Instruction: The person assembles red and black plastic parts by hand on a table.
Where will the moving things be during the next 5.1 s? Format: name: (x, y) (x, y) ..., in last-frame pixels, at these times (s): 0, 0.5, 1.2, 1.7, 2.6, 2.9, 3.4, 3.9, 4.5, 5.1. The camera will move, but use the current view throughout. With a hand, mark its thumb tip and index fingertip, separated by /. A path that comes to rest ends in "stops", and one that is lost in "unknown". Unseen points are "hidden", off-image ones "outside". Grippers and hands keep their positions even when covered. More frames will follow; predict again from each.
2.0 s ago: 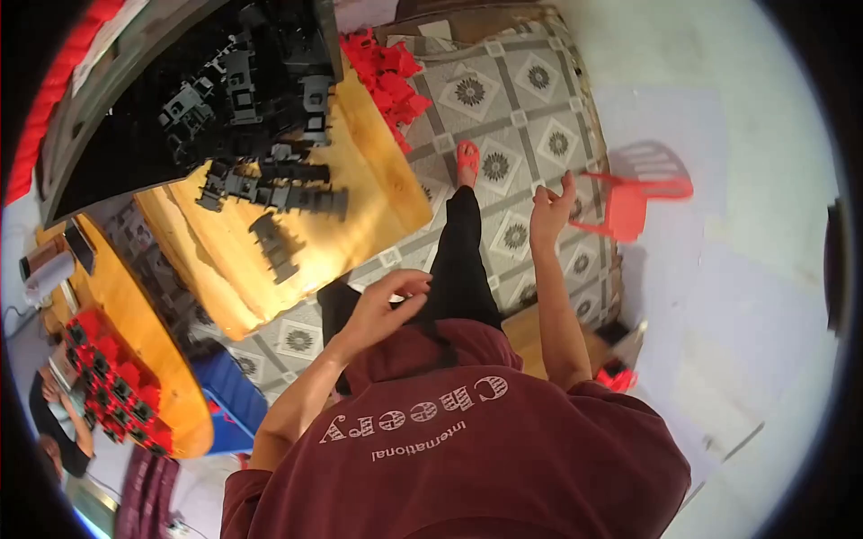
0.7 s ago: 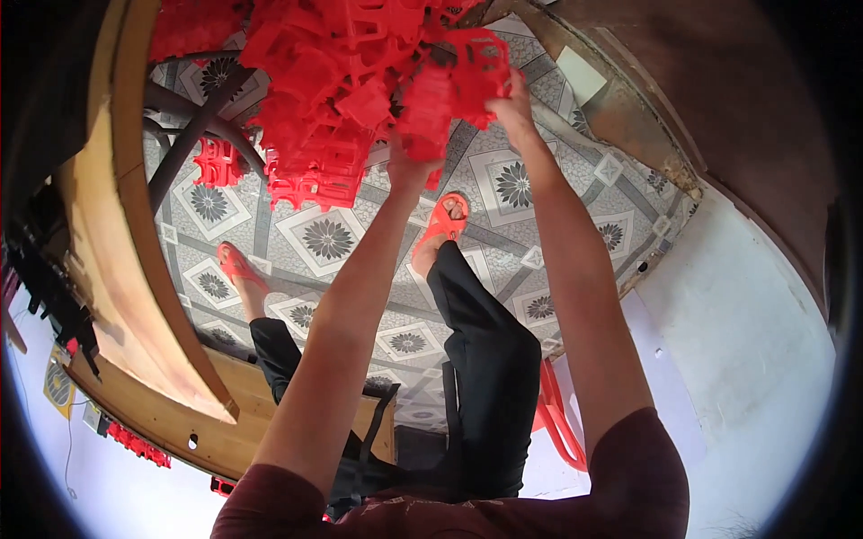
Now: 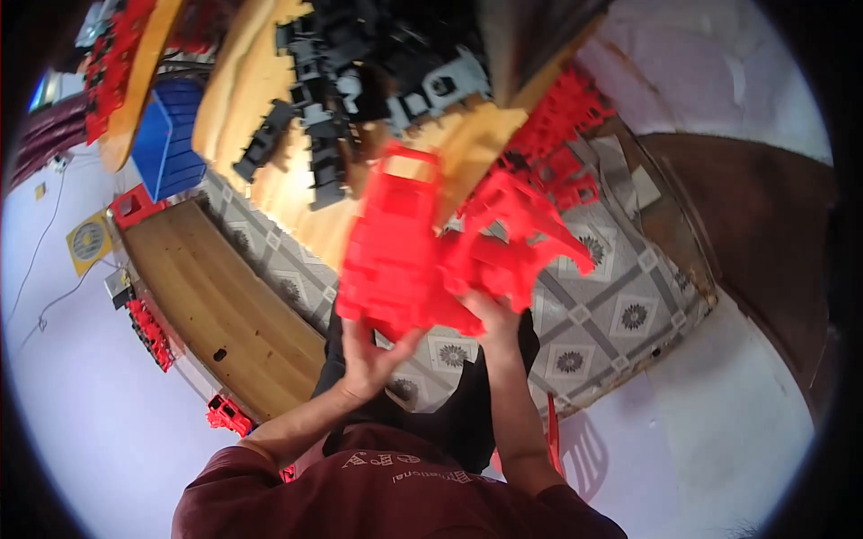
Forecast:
bunch of red plastic shells: (452, 249) (322, 102) (240, 159) (240, 159) hidden hidden hidden hidden hidden hidden
bunch of red plastic shells: hidden hidden (530, 183) (518, 219) (301, 82) (309, 58) (309, 58) (309, 58) hidden hidden
red plastic shell: hidden hidden hidden hidden (307, 185) (307, 185) (307, 185) (328, 181) (148, 183) (118, 194)
left hand: (424, 330)/(383, 284) (326, 134)/(293, 89) (533, 222)/(514, 219) (522, 242)/(514, 237) (234, 118)/(243, 92) (235, 134)/(247, 96) (182, 266)/(193, 242) (172, 239)/(184, 219) (137, 178)/(153, 166) (107, 174)/(131, 156)
right hand: (459, 291)/(468, 254) (345, 85)/(371, 87) (546, 206)/(555, 174) (540, 243)/(550, 230) (263, 105)/(273, 44) (313, 310)/(327, 293) (317, 320)/(325, 301) (360, 180)/(380, 143) (219, 174)/(239, 164) (233, 166)/(244, 159)

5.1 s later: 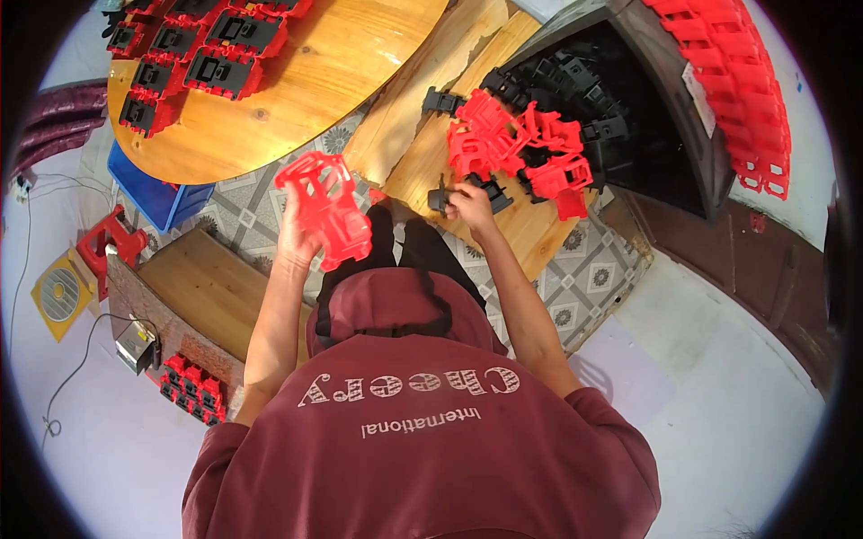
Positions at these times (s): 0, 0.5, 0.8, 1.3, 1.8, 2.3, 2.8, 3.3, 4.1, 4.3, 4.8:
red plastic shell: (325, 209) (431, 175) (419, 183) (408, 168) (444, 178) (419, 209) (441, 204) (207, 138) (197, 113) stops
black plastic base plate: (453, 199) (484, 191) (458, 187) (425, 165) (448, 180) (415, 214) (446, 208) (202, 138) (190, 111) stops
left hand: (289, 181)/(322, 165) (402, 121)/(412, 112) (393, 125)/(402, 108) (399, 116)/(388, 91) (426, 121)/(421, 105) (440, 250)/(408, 196) (453, 251)/(403, 165) (223, 132)/(212, 132) (202, 140)/(188, 153) (236, 158)/(206, 151) (467, 179)/(439, 158)
right hand: (450, 196)/(448, 190) (495, 221)/(482, 204) (477, 219)/(459, 202) (446, 207)/(426, 187) (471, 131)/(456, 97) (437, 261)/(435, 192) (437, 195)/(441, 140) (347, 165)/(347, 152) (365, 178)/(362, 171) (461, 214)/(470, 211) (497, 213)/(504, 211)

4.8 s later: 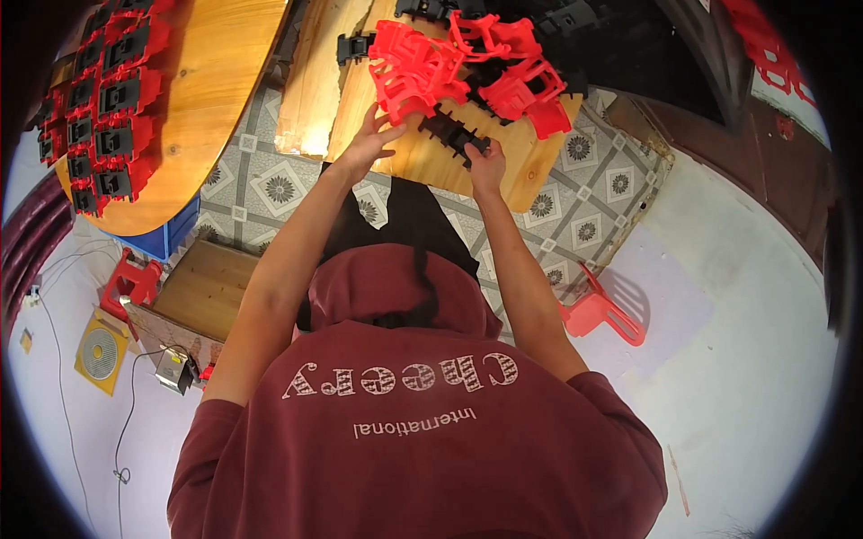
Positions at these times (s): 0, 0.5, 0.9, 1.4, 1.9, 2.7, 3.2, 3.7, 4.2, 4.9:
red plastic shell: (409, 81) (415, 86) (419, 82) (367, 207) (339, 153) (291, 194) (292, 209) (202, 186) (138, 234) (126, 215)
black plastic base plate: (454, 136) (453, 131) (456, 131) (456, 131) (461, 146) (294, 219) (290, 218) (198, 194) (134, 240) (123, 217)
left hand: (404, 123)/(375, 106) (393, 90)/(365, 95) (378, 75)/(360, 84) (356, 241)/(379, 169) (303, 165)/(316, 112) (281, 217)/(261, 88) (267, 199)/(223, 98) (137, 181)/(160, 139) (172, 243)/(138, 230) (138, 203)/(136, 207)
right hand: (465, 146)/(474, 141) (472, 126)/(492, 107) (468, 84)/(472, 62) (418, 183)/(415, 149) (459, 147)/(465, 141) (365, 233)/(337, 232) (260, 139)/(266, 89) (249, 204)/(223, 123) (180, 224)/(165, 183) (151, 136)/(114, 104)

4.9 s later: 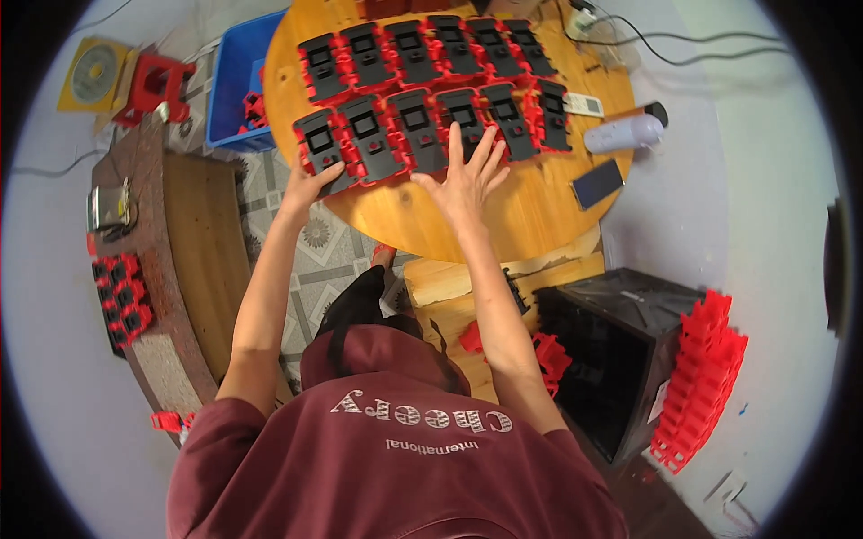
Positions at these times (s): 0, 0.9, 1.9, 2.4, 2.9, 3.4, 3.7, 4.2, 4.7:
red plastic shell: (325, 152) (347, 153) stops
black plastic base plate: (324, 150) (347, 149) stops
red plastic shell: (506, 343) (506, 343) (494, 380) (473, 371) (456, 344) (507, 376) (501, 383) (510, 373) (513, 383)
black plastic base plate: (514, 291) (514, 291) (514, 291) (514, 291) (518, 305) (517, 393) (508, 399) (534, 384) (523, 381)
left hand: (340, 164)/(318, 145) (320, 181)/(292, 174) (486, 339)/(499, 314) (463, 365)/(468, 342) (449, 339)/(456, 305) (494, 371)/(507, 332) (493, 381)/(511, 338) (506, 389)/(517, 327) (517, 390)/(528, 338)
right hand: (423, 175)/(461, 127) (442, 284)/(460, 270) (476, 381)/(475, 383) (495, 341)/(492, 333) (523, 318)/(527, 311) (536, 402)/(541, 394) (518, 393)/(518, 383) (526, 405)/(541, 405) (517, 402)/(534, 404)

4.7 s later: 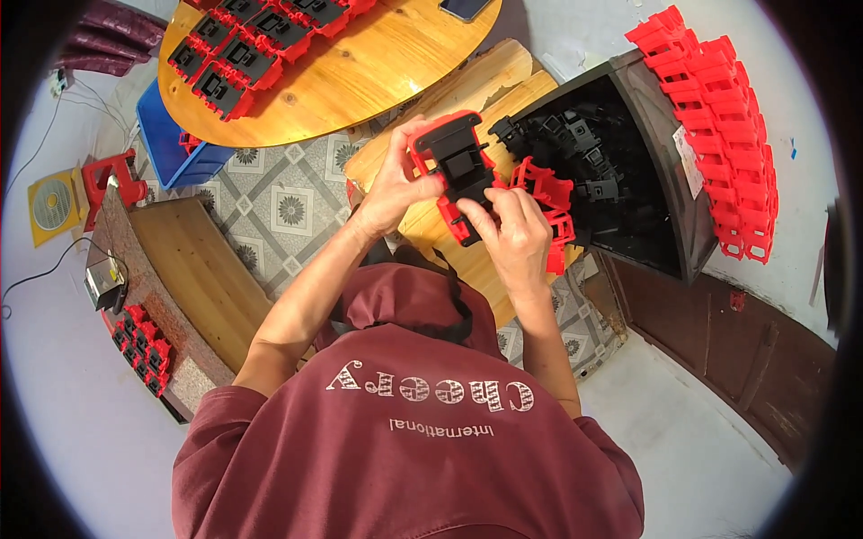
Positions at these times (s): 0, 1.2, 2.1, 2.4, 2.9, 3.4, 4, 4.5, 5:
red plastic shell: (449, 179) (349, 108) outside stops
black plastic base plate: (462, 172) (348, 104) outside stops
red plastic shell: (476, 194) (476, 194) (476, 194) (476, 194) (476, 194) (476, 194) (464, 199) (437, 189) (460, 173)
left hand: (448, 176)/(434, 121) (362, 95)/(324, 90) outside outside outside (397, 188)/(398, 161) (443, 223)/(454, 150) (415, 155)/(440, 161) (438, 137)/(477, 148)
right hand: (470, 201)/(495, 194) (369, 171)/(396, 94) outside outside outside (452, 227)/(471, 228) (487, 186)/(472, 192) (591, 122)/(595, 127) (485, 215)/(504, 189)

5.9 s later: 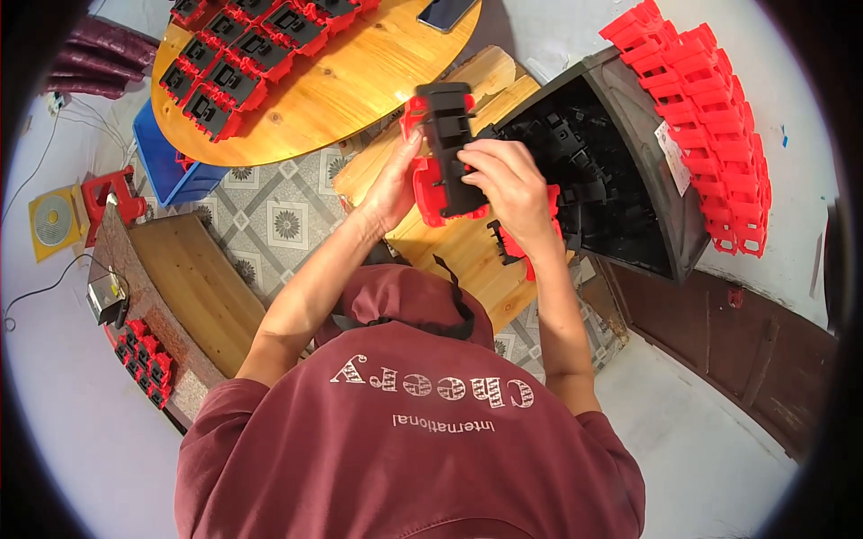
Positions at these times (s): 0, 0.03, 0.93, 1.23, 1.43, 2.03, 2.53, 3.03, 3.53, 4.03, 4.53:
red plastic shell: (431, 162) (431, 160) (433, 161) (439, 161) (449, 170) (434, 120) (347, 82) (263, 41) outside stops
black plastic base plate: (453, 146) (460, 142) (461, 150) (453, 154) (450, 170) (430, 118) (334, 78) (252, 32) outside outside outside
left hand: (408, 128)/(436, 124) (407, 127)/(433, 124) (414, 128)/(437, 105) (424, 138)/(414, 92) (446, 143)/(422, 97) (412, 116)/(381, 87) (353, 119)/(315, 78) (277, 62)/(246, 47) outside outside/(229, 6) (436, 181)/(419, 133)
right hand: (475, 177)/(472, 151) (484, 173)/(482, 148) (478, 200)/(472, 174) (466, 204)/(462, 179) (474, 162)/(494, 130) (458, 161)/(464, 121) (368, 101)/(377, 77) (365, 42)/(360, 43) (411, 148)/(411, 147) (458, 203)/(465, 203) (491, 187)/(502, 187)

